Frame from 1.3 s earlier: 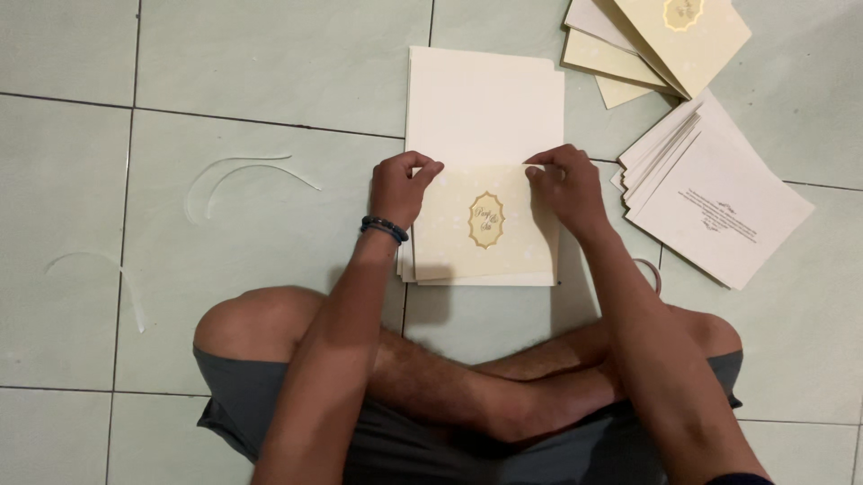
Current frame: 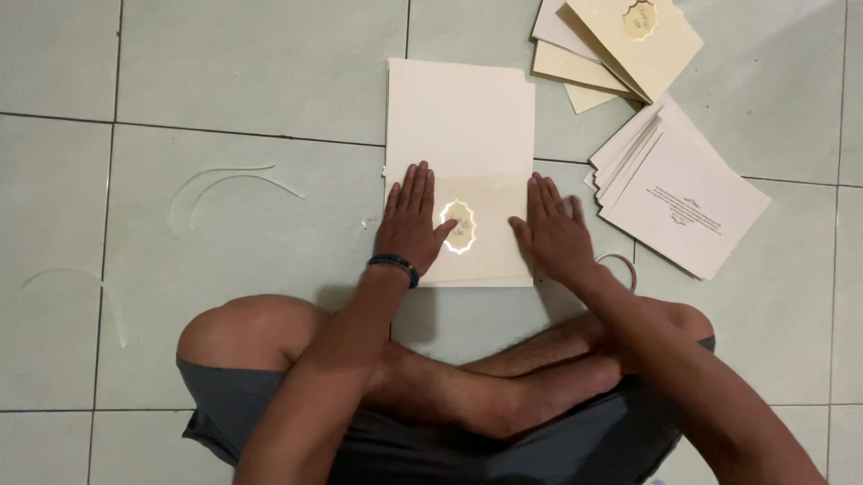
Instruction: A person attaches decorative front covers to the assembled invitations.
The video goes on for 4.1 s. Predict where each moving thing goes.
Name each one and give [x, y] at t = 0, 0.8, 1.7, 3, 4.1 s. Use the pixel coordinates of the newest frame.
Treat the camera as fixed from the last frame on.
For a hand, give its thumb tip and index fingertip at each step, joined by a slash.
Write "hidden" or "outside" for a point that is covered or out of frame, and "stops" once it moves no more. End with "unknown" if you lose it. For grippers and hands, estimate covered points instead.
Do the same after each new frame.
cream invitation card with gold emblem: [462, 228] [459, 232] [466, 189] [637, 24] [637, 24]
left hand: [456, 222]/[431, 176] [430, 190]/[424, 185] [391, 148]/[390, 145] [463, 265]/[488, 226] [452, 218]/[440, 181]
right hand: [512, 218]/[523, 183] [509, 173]/[515, 170] [522, 183]/[520, 171] [608, 169]/[611, 151] [470, 113]/[494, 49]

